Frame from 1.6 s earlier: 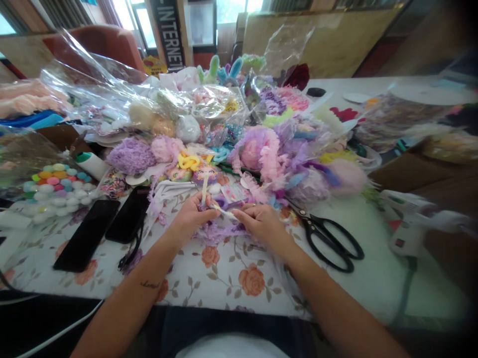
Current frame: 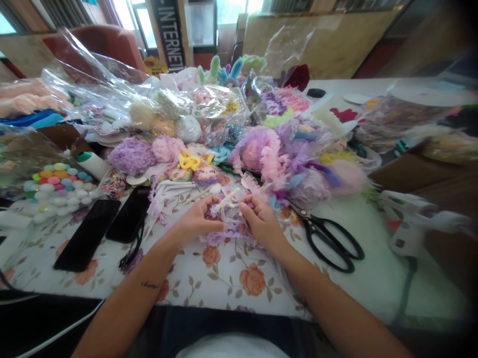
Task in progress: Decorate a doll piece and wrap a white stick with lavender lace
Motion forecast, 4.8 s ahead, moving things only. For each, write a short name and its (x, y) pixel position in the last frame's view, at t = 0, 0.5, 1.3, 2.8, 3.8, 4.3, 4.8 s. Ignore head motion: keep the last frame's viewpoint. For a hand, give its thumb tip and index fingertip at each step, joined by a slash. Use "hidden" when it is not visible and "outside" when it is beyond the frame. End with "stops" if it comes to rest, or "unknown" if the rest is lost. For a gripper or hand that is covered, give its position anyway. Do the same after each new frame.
white stick: (225, 205) (217, 199) (217, 202) (218, 192) (217, 187) (218, 191) (223, 202)
lavender lace strip: (223, 229) (217, 228) (220, 228) (217, 226) (215, 223) (221, 215) (230, 216)
left hand: (229, 226)/(224, 207) (216, 201)/(219, 196) (222, 208)/(221, 202) (216, 205)/(224, 194) (216, 195)/(217, 187) (214, 197)/(213, 190) (216, 205)/(226, 209)
right hand: (239, 202)/(240, 209) (231, 216)/(234, 215) (236, 210)/(236, 222) (225, 223)/(219, 196) (227, 219)/(226, 210) (234, 207)/(232, 219) (244, 198)/(244, 214)

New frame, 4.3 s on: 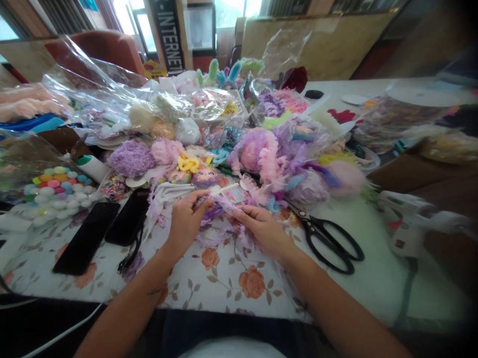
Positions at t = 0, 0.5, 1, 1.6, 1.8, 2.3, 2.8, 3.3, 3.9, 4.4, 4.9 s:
white stick: (217, 193) (221, 204) (236, 218) (218, 197) (206, 187) (217, 195) (220, 197) (234, 219) (221, 203) (203, 190) (214, 191)
lavender lace strip: (220, 217) (228, 217) (223, 224) (213, 221) (214, 218) (215, 217) (222, 217) (229, 224) (220, 225) (216, 219) (224, 217)
left hand: (213, 199)/(211, 192) (214, 207)/(224, 211) (225, 218)/(222, 213) (211, 195)/(204, 194) (200, 187)/(192, 188) (215, 199)/(207, 198) (210, 200)/(209, 198) (221, 217)/(228, 221) (220, 207)/(213, 204) (205, 193)/(202, 200) (213, 198)/(213, 203)
right hand: (233, 209)/(230, 220) (242, 200)/(243, 216) (242, 200)/(246, 211) (229, 223)/(225, 240) (238, 208)/(238, 234) (222, 221)/(222, 197) (243, 207)/(238, 211) (246, 198)/(259, 215) (234, 208)/(230, 224) (236, 223)/(232, 223) (243, 204)/(243, 201)

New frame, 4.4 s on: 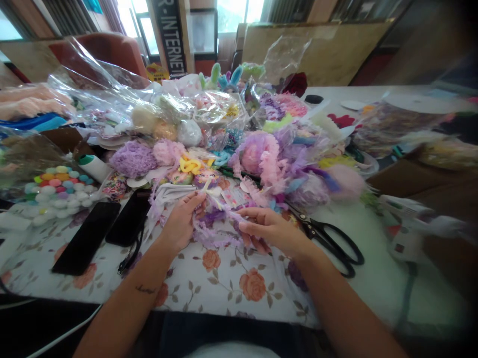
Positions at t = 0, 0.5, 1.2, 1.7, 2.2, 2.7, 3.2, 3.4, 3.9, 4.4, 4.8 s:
white stick: (205, 191) (216, 193) (225, 205) (188, 191) (198, 192) (208, 198) (198, 194) (202, 194) (216, 209) (213, 206) (212, 206)
lavender lace strip: (218, 221) (226, 219) (225, 223) (211, 218) (226, 218) (216, 224) (218, 220) (222, 220) (228, 226) (227, 224) (220, 229)
left hand: (207, 195)/(203, 201) (215, 200)/(215, 205) (223, 212)/(226, 211) (199, 188)/(192, 194) (211, 195)/(204, 201) (220, 203)/(214, 207) (212, 195)/(205, 202) (217, 200)/(211, 198) (233, 224)/(229, 215) (227, 213)/(218, 220) (226, 213)/(210, 220)
right hand: (238, 225)/(233, 225) (244, 206)/(244, 203) (241, 211)/(246, 215) (228, 230)/(234, 224) (255, 199)/(249, 199) (218, 236)/(220, 221) (233, 214)/(240, 220) (244, 203)/(245, 211) (244, 210)/(257, 234) (245, 210)/(241, 201) (233, 221)/(231, 217)

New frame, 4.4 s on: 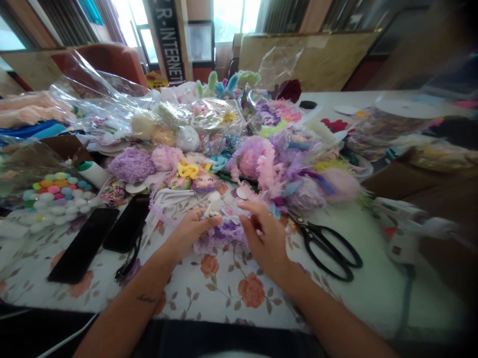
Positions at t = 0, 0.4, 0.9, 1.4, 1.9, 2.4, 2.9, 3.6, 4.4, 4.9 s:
white stick: (211, 210) (209, 211) (211, 214) (216, 220) (212, 211) (215, 215) (213, 215) (217, 218) (215, 205) (212, 207)
lavender lace strip: (224, 228) (218, 233) (224, 231) (223, 234) (215, 236) (226, 231) (223, 231) (226, 233) (222, 227) (216, 232)
left hand: (224, 217)/(216, 224) (223, 217)/(208, 224) (228, 229)/(227, 217) (231, 231)/(226, 234) (227, 219)/(224, 224) (227, 233)/(219, 232) (227, 229)/(223, 228) (228, 243)/(221, 238) (218, 213)/(217, 213) (220, 216)/(212, 216)
right hand: (242, 214)/(238, 205) (230, 225)/(228, 221) (235, 223)/(245, 241) (231, 233)/(248, 249) (223, 226)/(221, 215) (235, 210)/(239, 218) (230, 217)/(234, 225) (230, 217)/(234, 229) (233, 215)/(236, 224) (226, 225)/(233, 236)

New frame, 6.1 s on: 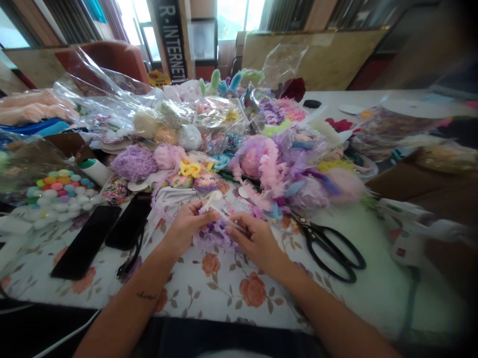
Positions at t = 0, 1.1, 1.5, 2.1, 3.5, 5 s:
white stick: (210, 205) (213, 202) (214, 202) (222, 206) (233, 223) (217, 202)
lavender lace strip: (218, 231) (217, 229) (219, 229) (222, 228) (229, 231) (220, 223)
left hand: (221, 213)/(212, 215) (218, 206)/(214, 215) (219, 209)/(218, 214) (221, 215)/(223, 201) (219, 225)/(231, 210) (216, 204)/(219, 205)
right hand: (227, 226)/(228, 227) (226, 225)/(236, 239) (228, 224)/(230, 206) (229, 219)/(229, 220) (234, 218)/(239, 227) (228, 224)/(228, 212)

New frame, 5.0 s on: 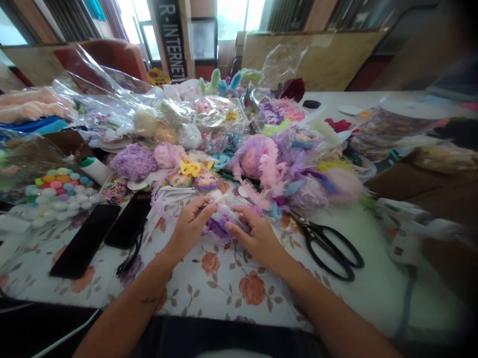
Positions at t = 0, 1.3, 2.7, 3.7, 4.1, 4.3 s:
white stick: (217, 201) (237, 229) (227, 217) (208, 203) (220, 218) (203, 197)
lavender lace strip: (220, 222) (238, 223) (229, 225) (226, 220) (225, 228) (222, 221)
left hand: (216, 203)/(219, 204) (225, 231)/(231, 230) (222, 223)/(226, 225) (206, 203)/(212, 216) (222, 215)/(224, 230) (199, 197)/(203, 209)
right hand: (228, 223)/(228, 211) (245, 208)/(243, 209) (234, 224)/(241, 236) (247, 207)/(242, 201) (236, 220)/(230, 209) (243, 217)/(247, 234)

